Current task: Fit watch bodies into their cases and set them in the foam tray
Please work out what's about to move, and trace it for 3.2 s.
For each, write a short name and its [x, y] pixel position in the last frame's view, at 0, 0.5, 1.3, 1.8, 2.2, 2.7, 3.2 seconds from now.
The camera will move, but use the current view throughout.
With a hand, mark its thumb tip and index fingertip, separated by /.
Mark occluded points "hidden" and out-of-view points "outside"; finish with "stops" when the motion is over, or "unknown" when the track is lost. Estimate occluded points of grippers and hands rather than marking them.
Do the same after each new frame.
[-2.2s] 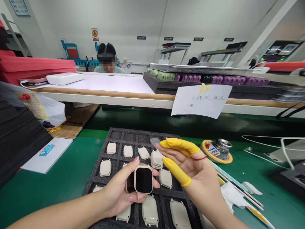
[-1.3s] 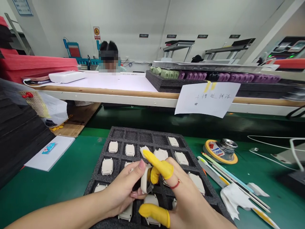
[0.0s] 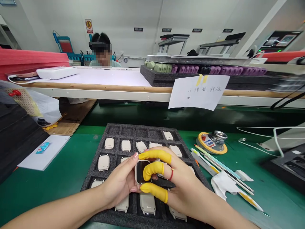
beige smartwatch: [143, 172] [142, 171] [142, 170] [140, 173] [155, 149] [151, 150] [118, 124]
stack of beige smartwatches: [154, 149] [154, 149] [154, 149] [154, 149] [154, 149] [149, 156] [113, 126]
left hand: [143, 153]/[154, 163] [137, 148]/[155, 163] [139, 151]/[149, 167] [138, 147]/[147, 165] [152, 160]/[145, 174] [159, 173]/[150, 185] [161, 179]/[150, 186]
right hand: [142, 180]/[146, 181] [176, 142]/[180, 134] [146, 187]/[138, 173] [141, 182]/[141, 163] [157, 152]/[155, 140] [156, 158]/[148, 148] [114, 129]/[115, 124]

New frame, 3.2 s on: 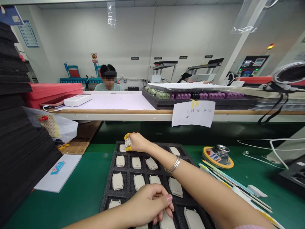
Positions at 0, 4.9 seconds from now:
left hand: [180, 192]/[168, 203] [119, 154]/[121, 158]
right hand: [125, 146]/[125, 141] [229, 198]/[218, 188]

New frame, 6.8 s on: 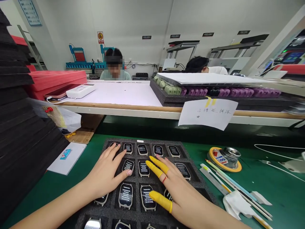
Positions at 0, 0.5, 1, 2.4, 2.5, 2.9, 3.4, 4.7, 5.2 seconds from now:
left hand: [130, 170]/[126, 151] [132, 167]/[127, 147] [127, 194]/[130, 168] [113, 165]/[109, 149] [113, 169]/[110, 151] [106, 187]/[107, 165] [109, 184]/[109, 161] [171, 203]/[166, 169] [163, 192]/[160, 163]
right hand: [150, 190]/[147, 163] [150, 194]/[146, 166] [149, 196]/[143, 169] [160, 167]/[159, 150] [162, 169]/[160, 150] [155, 193]/[150, 167] [161, 167]/[161, 151] [187, 165]/[180, 150] [184, 163]/[177, 151]

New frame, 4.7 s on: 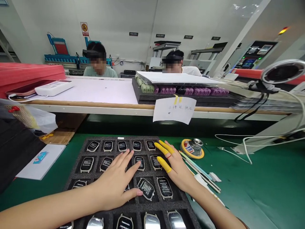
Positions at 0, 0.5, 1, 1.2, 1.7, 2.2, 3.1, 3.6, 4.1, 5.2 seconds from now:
left hand: [141, 193]/[141, 163] [135, 184]/[136, 158] [139, 218]/[146, 189] [143, 218]/[148, 187] [147, 211]/[151, 179] [150, 198]/[151, 182] outside outside [111, 228]/[118, 208] outside/[90, 199]
right hand: [159, 157]/[155, 144] [158, 156]/[153, 146] [172, 183]/[165, 164] [167, 181]/[160, 163] [172, 183]/[170, 162] [183, 200]/[173, 179] outside outside/[183, 221] outside/[143, 209] [129, 209]/[126, 177]

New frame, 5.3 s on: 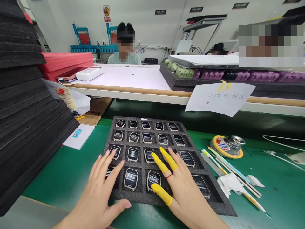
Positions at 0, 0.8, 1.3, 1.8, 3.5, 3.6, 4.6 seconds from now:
orange stick tool: hidden hidden hidden hidden [202, 157] [201, 156] [196, 123]
smartwatch with lit screen: [173, 127] [173, 127] [173, 127] [173, 127] [173, 127] [173, 127] [174, 136]
left hand: [127, 198]/[125, 163] [138, 182]/[136, 153] [116, 175]/[116, 151] [116, 175]/[115, 150] [111, 143]/[109, 127] [131, 144]/[134, 133] [178, 138]/[179, 133]
right hand: [154, 182]/[154, 155] [152, 181]/[153, 158] [154, 182]/[151, 159] [136, 179]/[134, 154] [201, 161]/[205, 162] [198, 156]/[201, 157] [186, 121]/[181, 123]

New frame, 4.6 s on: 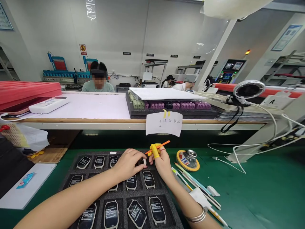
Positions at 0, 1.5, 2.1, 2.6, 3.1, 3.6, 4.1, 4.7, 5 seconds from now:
orange stick tool: [157, 148] [141, 148] [142, 149] [127, 149] [128, 152] [127, 152] [121, 149] [111, 152] [112, 151]
smartwatch with lit screen: hidden [125, 160] [125, 160] hidden hidden hidden [118, 161] stops
smartwatch with lit screen: [99, 162] [99, 162] hidden hidden hidden hidden [90, 165] stops
left hand: [146, 165]/[146, 159] [131, 167]/[129, 157] [125, 164]/[120, 164] [115, 167]/[115, 162] [115, 168]/[113, 157] [115, 168]/[112, 156] [99, 169]/[101, 162] [98, 169]/[97, 155] [96, 167]/[96, 155]
right hand: [150, 145]/[148, 148] [132, 149]/[132, 150] [133, 150]/[132, 151] [117, 149]/[117, 150] [116, 153]/[116, 154] [115, 153]/[116, 155] [109, 150]/[109, 151] [101, 153]/[101, 155] [101, 154]/[101, 156]

